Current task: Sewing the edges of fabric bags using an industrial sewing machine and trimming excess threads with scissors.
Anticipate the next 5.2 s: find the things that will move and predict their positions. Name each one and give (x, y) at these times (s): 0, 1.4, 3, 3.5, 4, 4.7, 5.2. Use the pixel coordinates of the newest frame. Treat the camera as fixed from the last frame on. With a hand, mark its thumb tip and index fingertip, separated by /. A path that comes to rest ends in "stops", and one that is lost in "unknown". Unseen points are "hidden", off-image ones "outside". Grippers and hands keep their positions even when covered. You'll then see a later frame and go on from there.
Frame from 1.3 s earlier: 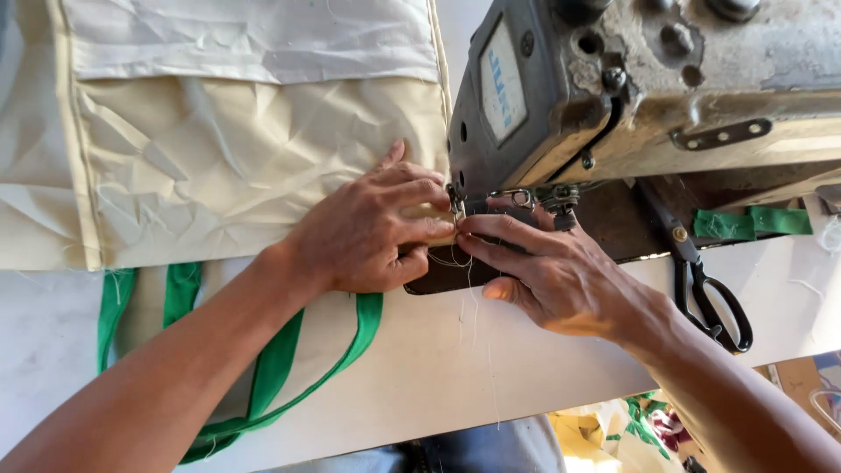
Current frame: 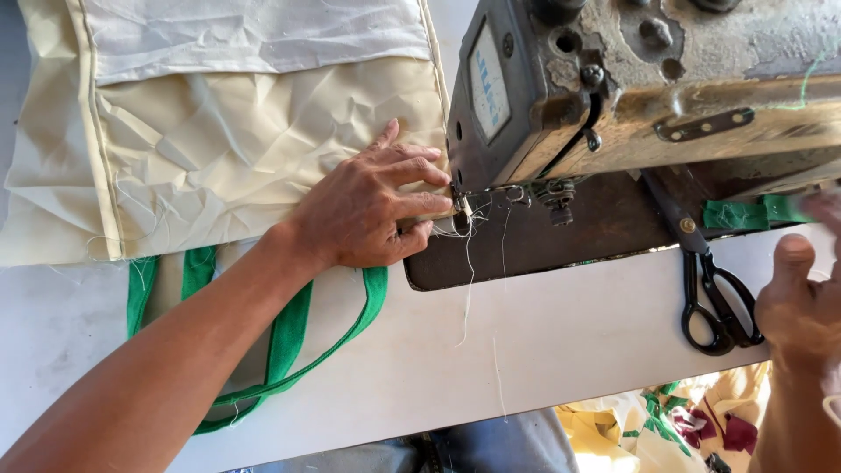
cream tote bag with green handles: (256, 125) (263, 123) (226, 161) (134, 216) (80, 405) outside outside
black tailor's scissors: (695, 246) (695, 246) (695, 246) (695, 246) (729, 281) outside (350, 464)
left hand: (428, 217)/(449, 215) (426, 242)/(451, 233) (435, 225)/(437, 170) (365, 214)/(357, 156) (309, 310)/(313, 238) (314, 331)/(276, 287) (319, 350)/(278, 305)
right hand: (799, 244)/(806, 207) (758, 259)/(813, 198) unknown

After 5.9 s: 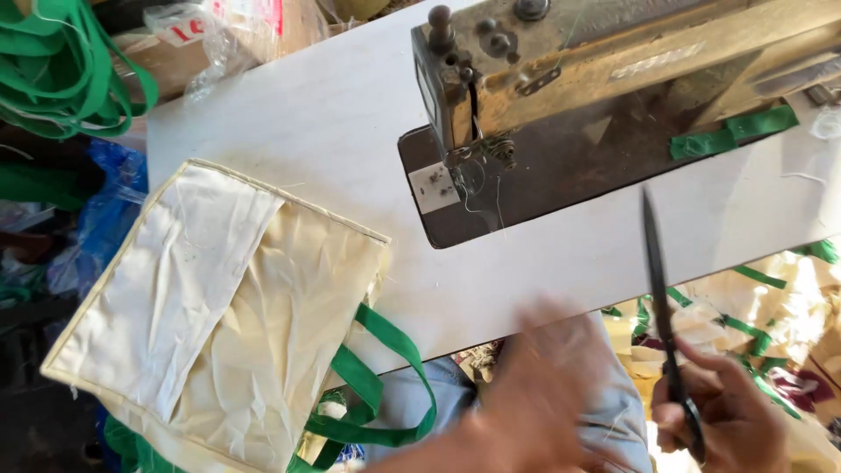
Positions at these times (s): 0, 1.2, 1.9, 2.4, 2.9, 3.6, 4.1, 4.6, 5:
cream tote bag with green handles: (243, 322) outside (395, 361) (388, 346) (388, 361) (207, 434) outside outside (188, 461)
black tailor's scissors: (666, 335) hidden (652, 176) stops
left hand: (588, 402)/(578, 344) outside (216, 352)/(215, 331) (212, 331)/(208, 311) (167, 371)/(165, 369) unknown
right hand: (655, 413)/(673, 348) (258, 360)/(65, 231) (326, 304)/(305, 278) (276, 316)/(278, 313) (188, 293)/(182, 283) (440, 293)/(435, 274) (496, 313)/(472, 279) (376, 379)/(405, 357) outside

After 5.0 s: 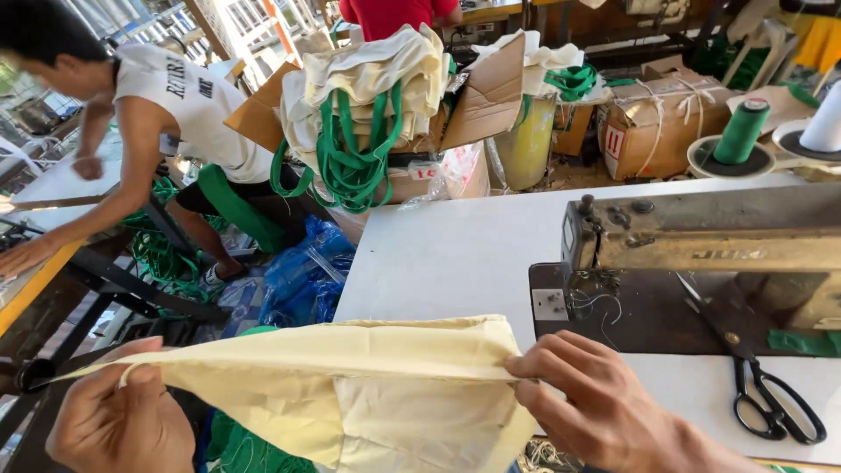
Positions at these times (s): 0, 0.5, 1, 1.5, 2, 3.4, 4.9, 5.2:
cream tote bag with green handles: (348, 394) (175, 358) (437, 392) (446, 391) (454, 374) (464, 378) (475, 384) (467, 390)
left hand: (140, 360)/(137, 358) (124, 152)/(136, 121) (531, 319)/(526, 317) (543, 332)/(540, 332) (548, 322)/(546, 320) (505, 325)/(507, 304) (531, 296)/(528, 291) (524, 304)/(520, 300)
right hand: (518, 389)/(522, 394) (351, 419)/(375, 413) outside (575, 327)/(590, 313) (571, 336)/(586, 310) (557, 333)/(563, 343) (550, 359)/(559, 368) (552, 362)/(562, 356)

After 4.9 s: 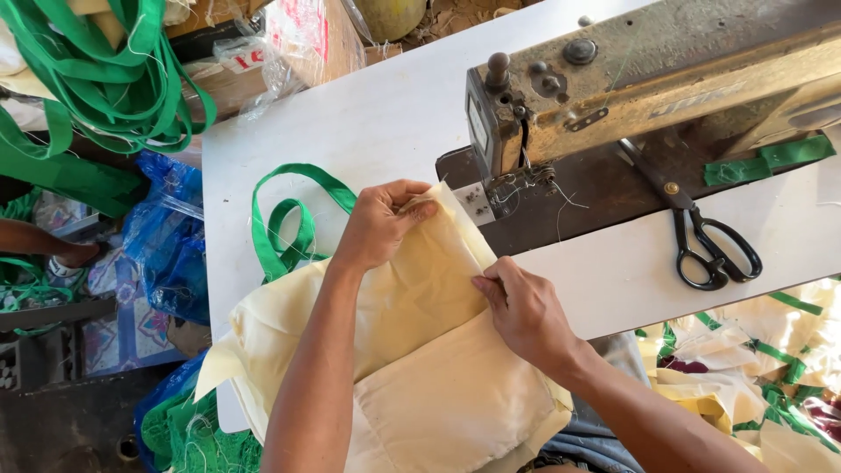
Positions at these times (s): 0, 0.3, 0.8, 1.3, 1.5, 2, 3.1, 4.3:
left hand: (438, 209)/(433, 201) (433, 217)/(428, 211) (434, 219)/(429, 217) (434, 215)/(437, 213) (437, 237)/(446, 205) (450, 217)/(459, 218) (445, 210)/(444, 214) (427, 213)/(422, 211)
right hand: (478, 279)/(490, 286) (482, 282)/(491, 269) (474, 232)/(463, 231) (459, 238)/(460, 242) (463, 234)/(465, 243) (467, 236)/(471, 248) (483, 264)/(471, 256) (471, 271)/(469, 270)

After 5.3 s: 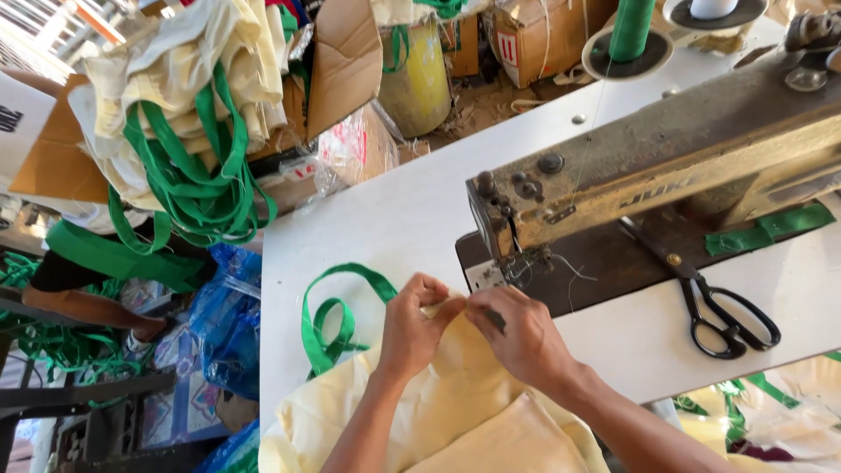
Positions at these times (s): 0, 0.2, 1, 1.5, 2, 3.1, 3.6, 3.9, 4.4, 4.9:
cream tote bag with green handles: (440, 414) (432, 422) (431, 433) (436, 431) (431, 425) (432, 424) (433, 426) (427, 420) (421, 425) (427, 420)
left hand: (464, 304)/(446, 299) (463, 304)/(440, 295) (477, 319)/(451, 293) (481, 314)/(461, 293) (477, 313)/(462, 291) (478, 313)/(467, 280) (490, 310)/(474, 274) (487, 308)/(468, 270) (480, 305)/(459, 257) (478, 305)/(470, 279)
right hand: (468, 316)/(467, 307) (463, 304)/(463, 298) (482, 324)/(477, 308) (495, 321)/(486, 299) (490, 320)/(485, 295) (495, 316)/(491, 300) (508, 308)/(498, 299) (497, 311)/(488, 304) (493, 312)/(483, 312) (489, 319)/(483, 307)

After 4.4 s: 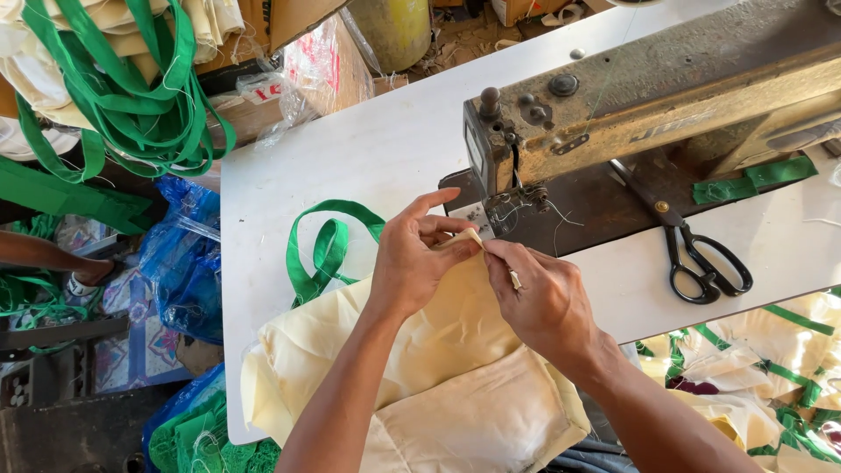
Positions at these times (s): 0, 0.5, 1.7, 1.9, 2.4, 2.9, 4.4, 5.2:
cream tote bag with green handles: (414, 371) (420, 365) (412, 371) (417, 361) (432, 377) (413, 349) (396, 311) (395, 309)
left hand: (482, 246)/(459, 193) (479, 246)/(470, 219) (482, 248)/(477, 244) (480, 237)/(485, 238) (506, 244)/(498, 245) (505, 241)/(500, 243) (497, 278)/(503, 248) (493, 272)/(505, 243)
right hand: (496, 253)/(485, 254) (491, 261)/(485, 249) (486, 264)/(483, 257) (500, 278)/(502, 247) (525, 307)/(512, 273) (547, 297)/(509, 256) (550, 306)/(510, 256) (548, 303)/(507, 250)

